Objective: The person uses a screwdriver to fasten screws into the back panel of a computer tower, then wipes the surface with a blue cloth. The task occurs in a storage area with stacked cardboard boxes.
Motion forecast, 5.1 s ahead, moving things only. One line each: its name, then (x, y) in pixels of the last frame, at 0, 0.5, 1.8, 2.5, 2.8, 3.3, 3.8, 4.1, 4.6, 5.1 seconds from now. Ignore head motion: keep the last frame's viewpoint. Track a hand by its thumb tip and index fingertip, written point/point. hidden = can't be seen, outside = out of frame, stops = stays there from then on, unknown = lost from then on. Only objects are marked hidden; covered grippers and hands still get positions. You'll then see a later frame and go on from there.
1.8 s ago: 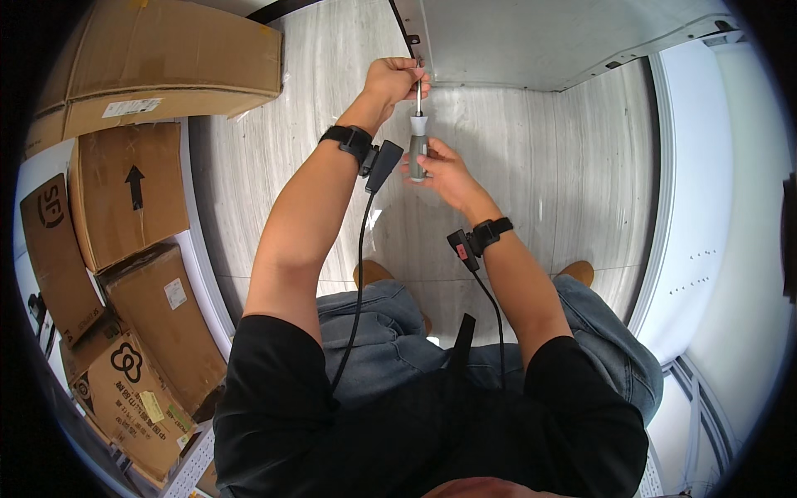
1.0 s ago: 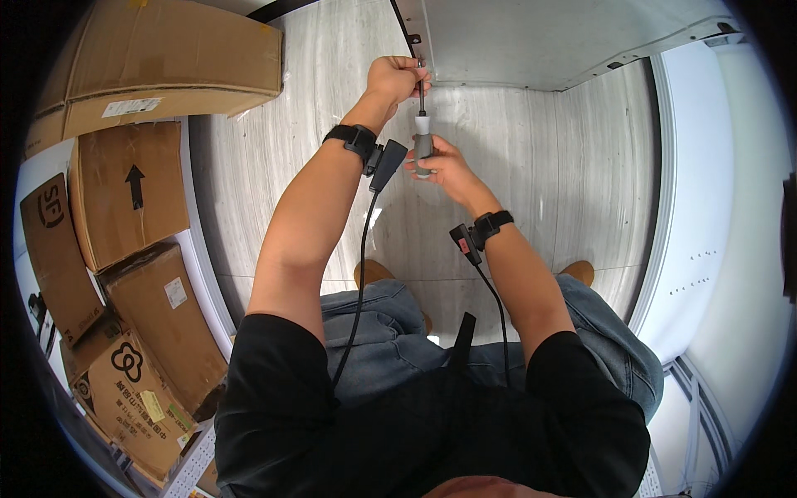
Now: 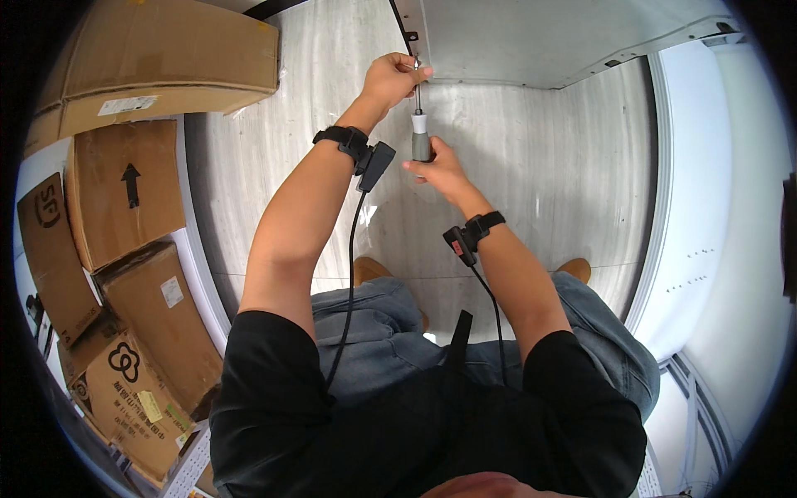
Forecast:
gray-handled screwdriver: (420, 124) (420, 126) (434, 128) (431, 127) (435, 127) (429, 127) (431, 127) (433, 129) (442, 128) (597, 148)
left hand: (424, 71)/(416, 68) (424, 66)/(420, 67) (416, 63)/(427, 62) (435, 64)/(431, 65) (438, 69)/(427, 66) (433, 67)/(431, 67) (434, 64)/(431, 67) (430, 57)/(429, 66) (436, 64)/(443, 70) (533, 92)/(532, 107)
right hand: (405, 164)/(416, 147) (413, 166)/(417, 142) (419, 168)/(436, 150) (422, 166)/(431, 150) (421, 162)/(429, 145) (415, 160)/(423, 150) (412, 157)/(427, 150) (421, 159)/(428, 151) (427, 159)/(432, 148) (596, 173)/(591, 167)

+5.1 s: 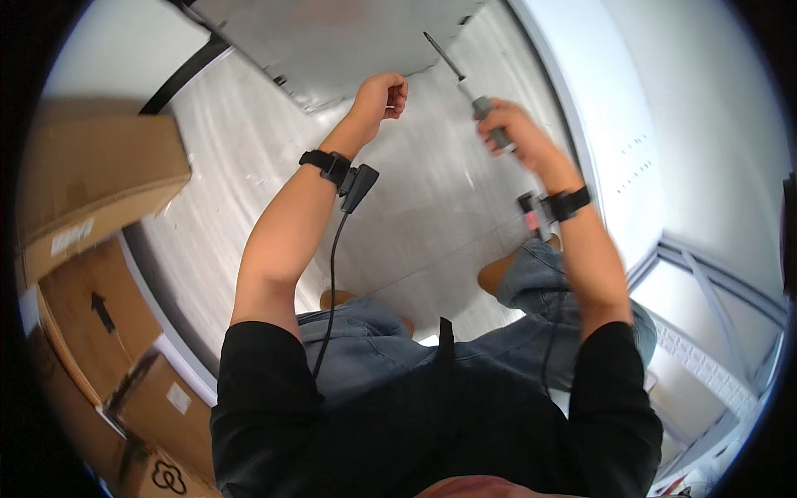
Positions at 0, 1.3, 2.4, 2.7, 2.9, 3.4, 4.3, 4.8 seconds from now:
gray-handled screwdriver: (474, 100) (622, 177) (553, 151) (428, 150) (404, 163) (386, 169) stops
left hand: (398, 80)/(402, 94) (588, 146)/(592, 146) (445, 143)/(442, 155) (386, 131)/(399, 126) (370, 133)/(384, 129) (370, 129)/(374, 123) (378, 126)/(382, 121) (385, 128)/(375, 124)
right hand: (483, 122)/(478, 119) (619, 190)/(613, 182) (573, 178)/(564, 166) (440, 163)/(444, 162) (408, 180)/(412, 178) (393, 184)/(386, 185) (399, 181)/(388, 183) (384, 190)/(400, 176)

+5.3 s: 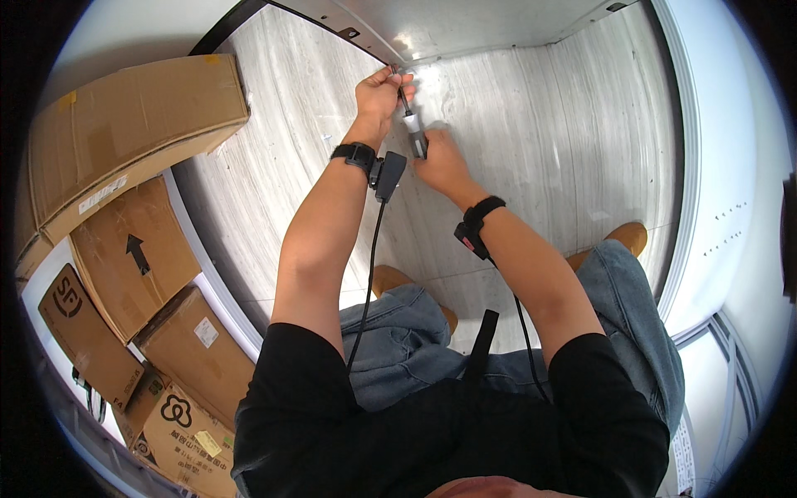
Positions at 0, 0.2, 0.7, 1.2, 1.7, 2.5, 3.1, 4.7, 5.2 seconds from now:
gray-handled screwdriver: (412, 124) (413, 125) (416, 125) (413, 126) (415, 126) (415, 131) (630, 126) (697, 224) (594, 120)
left hand: (399, 76)/(399, 70) (403, 75)/(403, 71) (401, 73)/(399, 70) (405, 74)/(399, 72) (407, 75)/(400, 72) (397, 67)/(404, 70) (562, 40)/(565, 44) (676, 188)/(686, 181) (536, 96)/(540, 86)
right hand: (417, 161)/(426, 138) (416, 163)/(428, 143) (410, 162)/(416, 148) (412, 163)/(425, 136) (414, 171)/(423, 153) (415, 169)/(423, 151) (645, 136)/(634, 154) (701, 235)/(692, 236) (613, 124)/(611, 140)

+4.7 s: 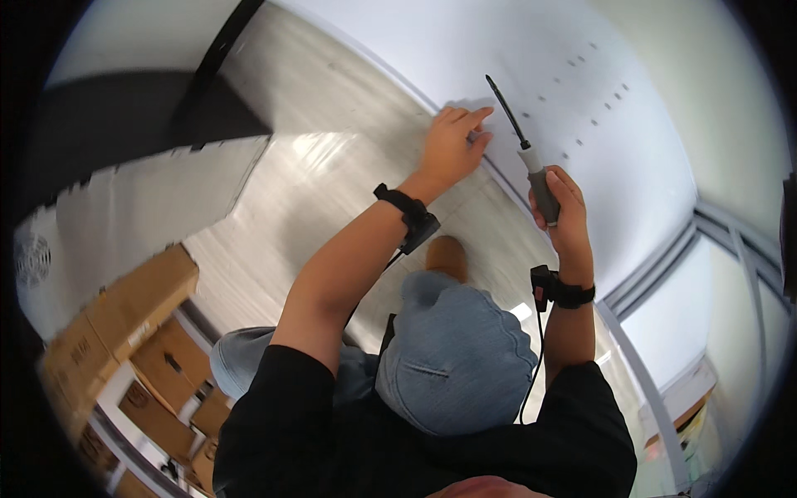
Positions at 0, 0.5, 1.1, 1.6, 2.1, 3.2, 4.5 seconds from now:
gray-handled screwdriver: (532, 161) (282, 189) (257, 215) (281, 221) stops
left hand: (484, 134)/(489, 114) (273, 187)/(278, 172) (253, 217)/(256, 204) (258, 195)/(260, 189) (258, 187)/(259, 184) (265, 183)/(262, 185) (263, 183)/(261, 182)
right hand: (549, 170)/(535, 181) (288, 183)/(309, 187) (257, 212)/(276, 211) (285, 227)/(294, 232) (288, 218)/(293, 226) (287, 225)/(296, 219) (287, 242)/(292, 229)

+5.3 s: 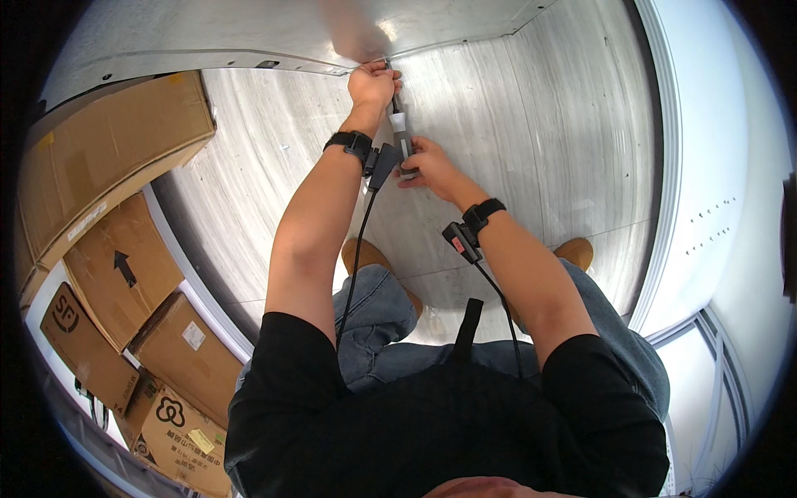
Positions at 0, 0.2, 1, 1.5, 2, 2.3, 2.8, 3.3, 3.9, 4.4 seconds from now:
gray-handled screwdriver: (398, 123) (400, 123) (399, 123) (399, 124) (403, 126) (405, 129) (446, 133) (601, 184) (632, 254) (627, 256)
small metal screw: (387, 61) (385, 62) hidden hidden hidden hidden hidden hidden (711, 270) (701, 285)
left hand: (395, 70)/(387, 67) (394, 73)/(384, 69) (391, 63)/(389, 69) (386, 65)/(391, 71) (386, 68)/(390, 72) (386, 67)/(391, 70) (426, 62)/(430, 64) (624, 109)/(622, 112) (669, 209)/(669, 205) (663, 207)/(666, 203)
right hand: (399, 162)/(400, 148) (398, 168)/(405, 148) (393, 169)/(403, 144) (397, 163)/(406, 142) (401, 153)/(403, 144) (403, 154)/(405, 146) (444, 151)/(443, 154) (596, 197)/(585, 194) (622, 258)/(617, 253) (617, 258)/(613, 252)

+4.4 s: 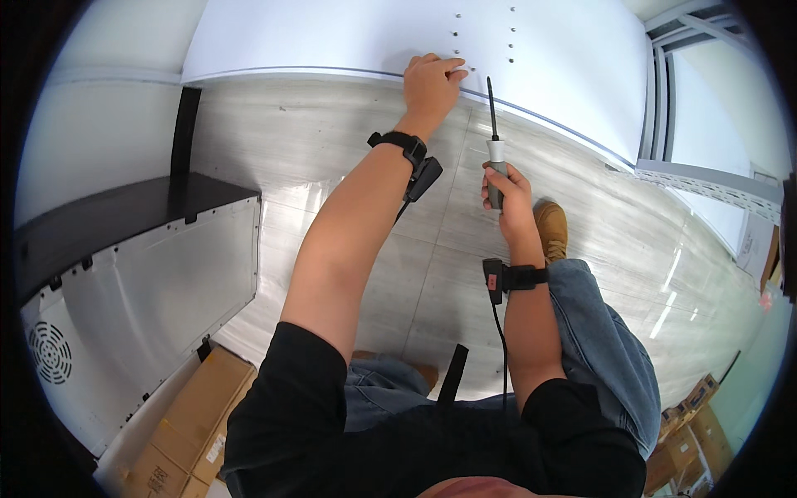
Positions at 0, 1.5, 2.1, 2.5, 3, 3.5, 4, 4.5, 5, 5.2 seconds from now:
gray-handled screwdriver: (497, 151) (326, 228) stops
left hand: (462, 72)/(460, 64) (292, 208)/(295, 205) stops
right hand: (488, 169)/(484, 169) (335, 242)/(339, 230) (334, 236)/(337, 229) (337, 236)/(339, 225) (338, 245)/(340, 226) (342, 242)/(340, 221) (338, 244)/(339, 226) stops

